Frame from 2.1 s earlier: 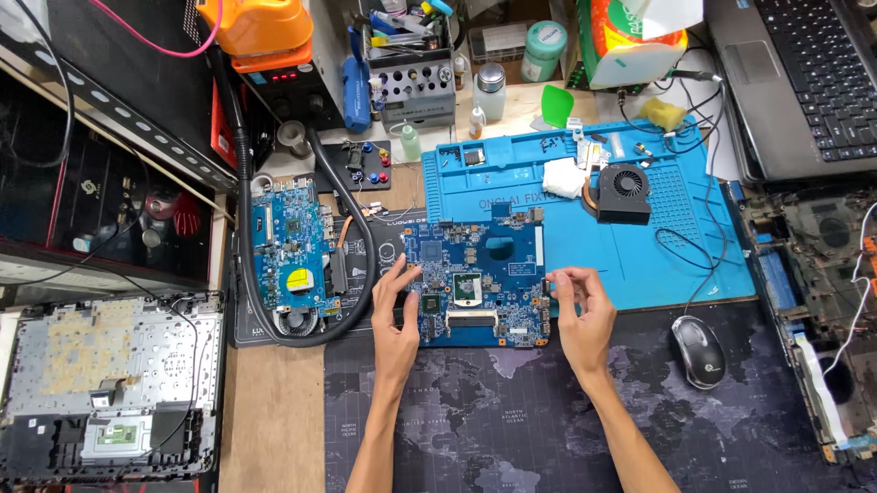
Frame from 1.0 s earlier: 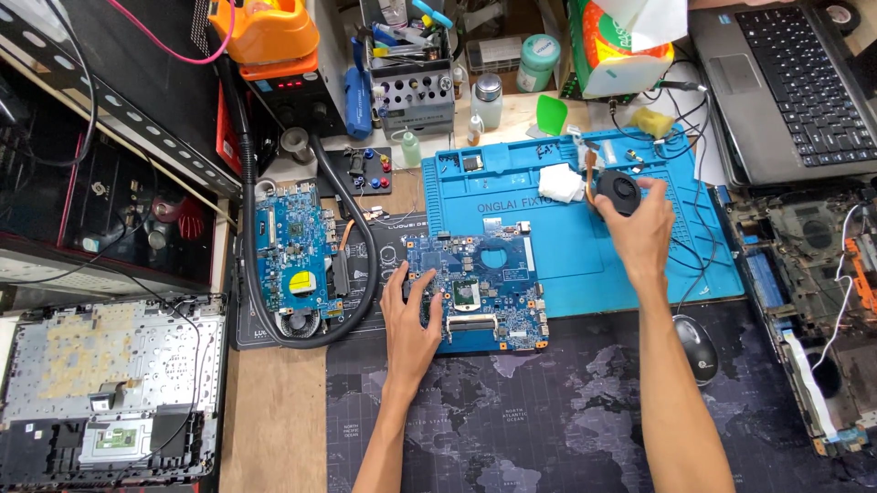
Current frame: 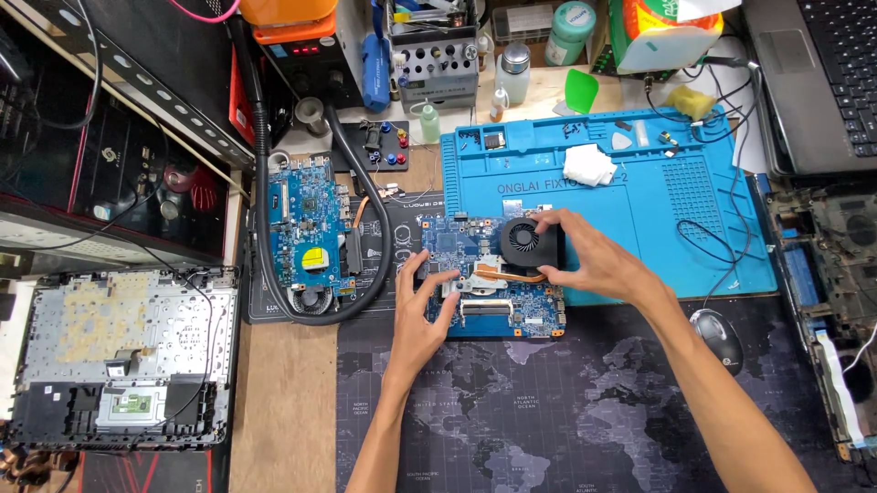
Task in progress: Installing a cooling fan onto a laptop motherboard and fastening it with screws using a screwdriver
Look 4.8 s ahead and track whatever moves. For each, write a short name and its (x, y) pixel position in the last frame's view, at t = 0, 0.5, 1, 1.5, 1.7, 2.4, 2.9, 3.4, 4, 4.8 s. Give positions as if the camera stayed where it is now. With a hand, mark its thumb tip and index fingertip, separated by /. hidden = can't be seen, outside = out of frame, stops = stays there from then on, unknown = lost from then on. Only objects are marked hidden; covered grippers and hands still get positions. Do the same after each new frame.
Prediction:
left hand: (456, 293)/(459, 274) (458, 295)/(464, 283) (458, 293)/(465, 281) (457, 288)/(451, 259) (457, 287)/(446, 255) (431, 256)/(433, 239) (421, 228)/(433, 215) (421, 228)/(432, 215) (434, 226)/(440, 219) (453, 152)/(460, 148)
right hand: (542, 273)/(540, 234) (534, 269)/(530, 231) (529, 272)/(527, 229) (555, 264)/(572, 237) (558, 268)/(571, 243) (565, 251)/(567, 220) (425, 151)/(390, 102) (423, 131)/(398, 79) (617, 213)/(637, 184) (633, 217)/(639, 192)

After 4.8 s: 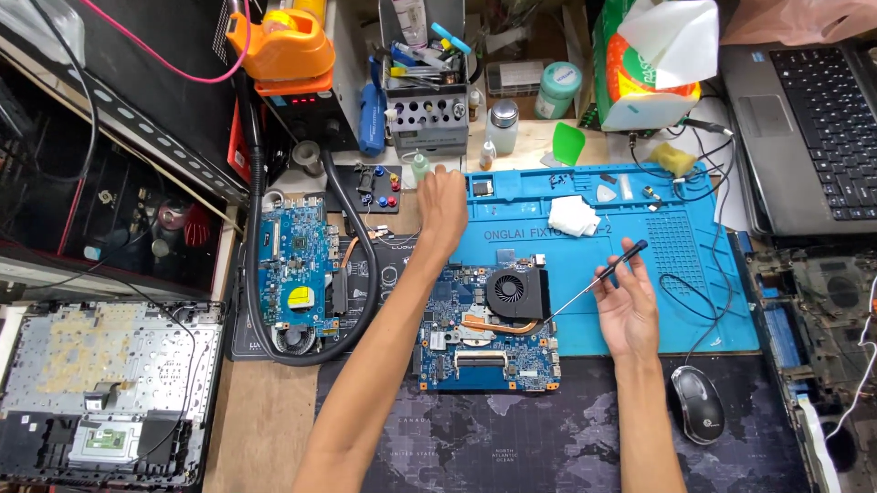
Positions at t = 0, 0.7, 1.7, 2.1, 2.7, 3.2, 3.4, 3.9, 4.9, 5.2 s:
slim dark-handled screwdriver: (599, 279) (599, 281) (550, 284) (540, 286) (535, 290) (555, 279) (578, 279) (511, 297) (497, 293) (485, 295)
left hand: (447, 195)/(454, 192) (454, 197)/(454, 196) (447, 315)/(462, 307) (455, 315)/(468, 305) (452, 313)/(467, 305) (459, 315)/(451, 292) (455, 333)/(454, 321) (464, 339)/(467, 333) (464, 339)/(468, 340) (464, 340)/(468, 340)
right hand: (620, 269)/(627, 245) (623, 268)/(628, 247) (579, 281)/(590, 270) (568, 284)/(577, 273) (563, 286)/(571, 274) (582, 277)/(605, 257) (613, 274)/(660, 255) (525, 297)/(557, 272) (503, 297)/(522, 276) (492, 297)/(495, 284)

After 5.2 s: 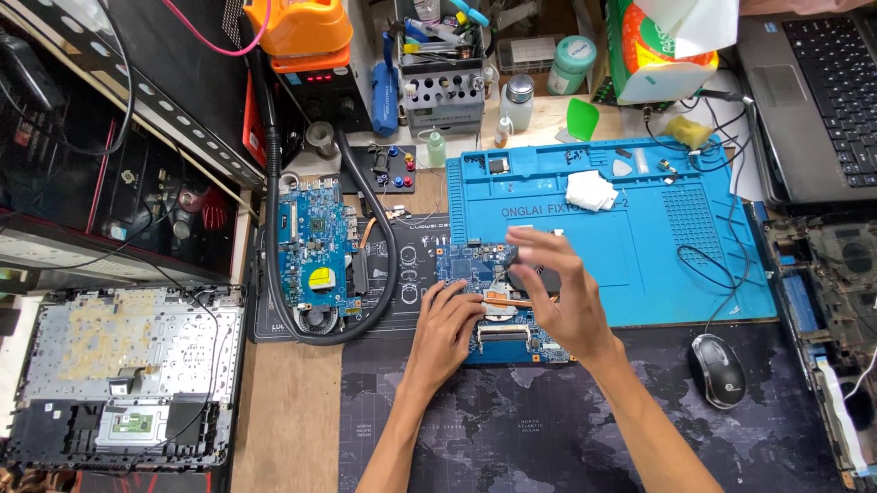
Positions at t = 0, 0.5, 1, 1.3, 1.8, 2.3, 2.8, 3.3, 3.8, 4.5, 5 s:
slim dark-handled screwdriver: (508, 263) (515, 268) (498, 267) (499, 265) (506, 264) (501, 266) (564, 300) (553, 305) (539, 306) (527, 306) (526, 305)
left hand: (481, 314)/(486, 314) (480, 313)/(483, 311) (481, 314)/(485, 309) (483, 314)/(487, 308) (484, 316)/(489, 311) (502, 328)/(505, 319) (495, 325)/(496, 305) (492, 323)/(491, 303) (493, 334)/(485, 306) stops
right hand: (514, 266)/(520, 250) (514, 267)/(533, 257) (500, 268)/(508, 258) (504, 262)/(511, 251) (502, 271)/(518, 253) (507, 266)/(508, 245) (577, 303)/(611, 283) (559, 311)/(585, 296) (542, 315)/(546, 288) (539, 317)/(534, 297) (531, 317)/(534, 296)

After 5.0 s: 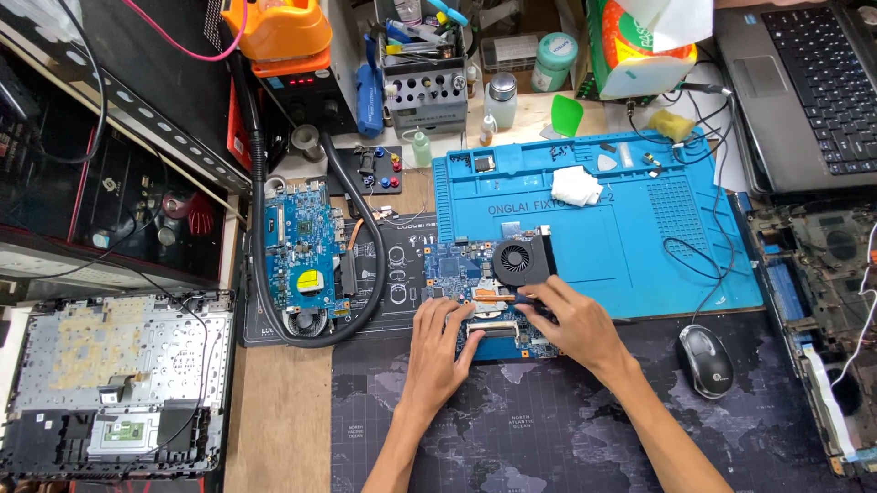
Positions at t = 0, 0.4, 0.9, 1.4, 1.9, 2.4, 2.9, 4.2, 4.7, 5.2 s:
slim dark-handled screwdriver: (514, 301) (558, 285) (529, 298) (525, 304) (528, 298) (518, 314) (517, 300) (519, 300) (518, 302) (511, 312)
left hand: (481, 331)/(474, 307) (481, 332)/(486, 308) (504, 349)/(505, 313) (505, 348)/(505, 311) stops
right hand: (519, 313)/(521, 292) (568, 293)/(574, 266) (548, 304)/(562, 284) (525, 314)/(549, 295) (531, 314)/(538, 298) (503, 331)/(535, 324) (533, 309)/(537, 300) (528, 315)/(526, 302) (511, 318)/(532, 306) (515, 322)/(521, 309)

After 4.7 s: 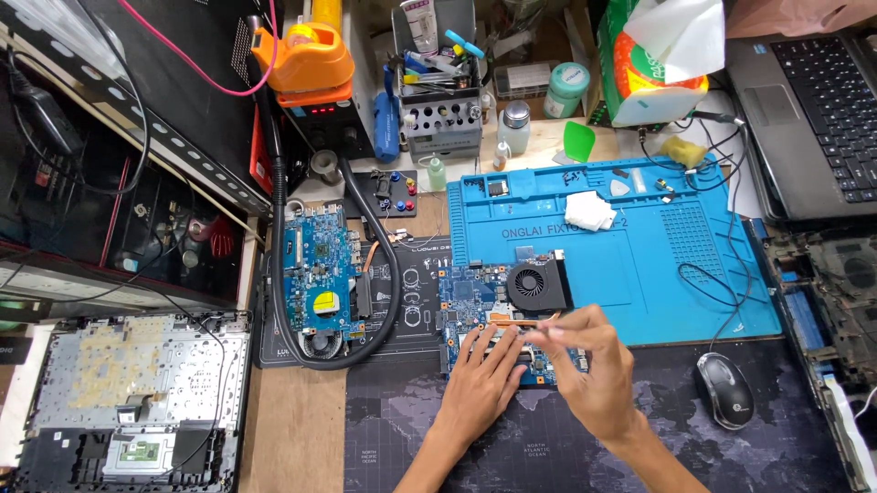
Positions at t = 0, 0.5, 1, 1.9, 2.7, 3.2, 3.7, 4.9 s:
slim dark-handled screwdriver: (540, 330) (533, 340) (547, 328) (550, 331) (537, 326) (552, 320) (551, 315) (544, 320)
left hand: (526, 370)/(523, 335) (527, 369)/(522, 338) (524, 369)/(523, 336) (525, 369)/(524, 336) (504, 361)/(518, 342) (495, 350)/(508, 337) (491, 333)/(489, 330) (492, 336)/(488, 328)
right hand: (532, 345)/(555, 334) (537, 350)/(544, 337) (556, 338)/(568, 327) (542, 350)/(576, 333) (542, 331)/(552, 325) (560, 322)/(586, 313) (571, 314)/(584, 293) (559, 326)/(564, 309)

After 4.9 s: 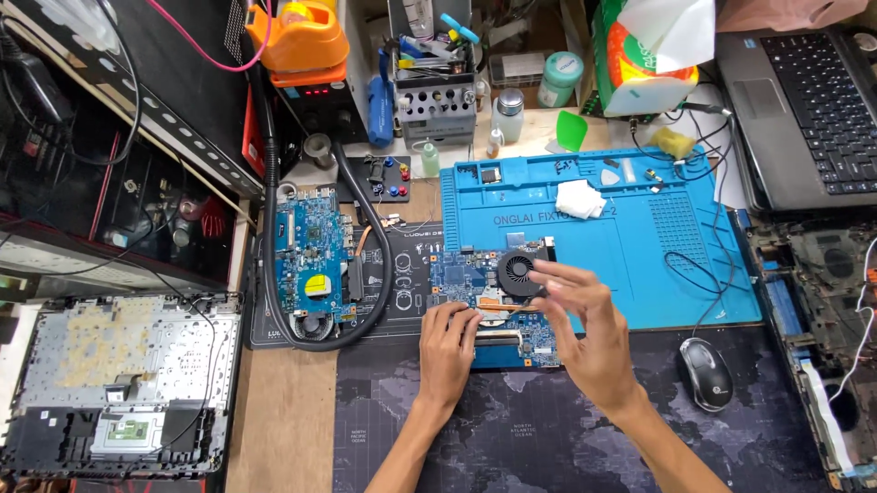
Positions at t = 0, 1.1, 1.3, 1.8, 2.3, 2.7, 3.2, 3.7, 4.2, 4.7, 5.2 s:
slim dark-handled screwdriver: (528, 301) (519, 304) (520, 304) (526, 304) (524, 304) (523, 304) (524, 305) (516, 308) (516, 317) (525, 305) (520, 305)
left hand: (479, 321)/(475, 313) (466, 318)/(470, 310) (457, 315)/(464, 304) (454, 312)/(459, 297) (455, 311)/(460, 298) (454, 312)/(460, 298) (454, 312)/(460, 298) (478, 321)/(478, 311) (476, 318)/(476, 311) (479, 314)/(476, 313) (469, 323)/(467, 305)
right hand: (543, 307)/(547, 290) (532, 315)/(541, 299) (522, 322)/(550, 304) (533, 319)/(559, 308) (540, 318)/(540, 300) (542, 317)/(540, 300) (527, 322)/(556, 307) (524, 311)/(526, 292) (517, 335)/(535, 320) (527, 313)/(544, 298) (528, 309)/(537, 292)

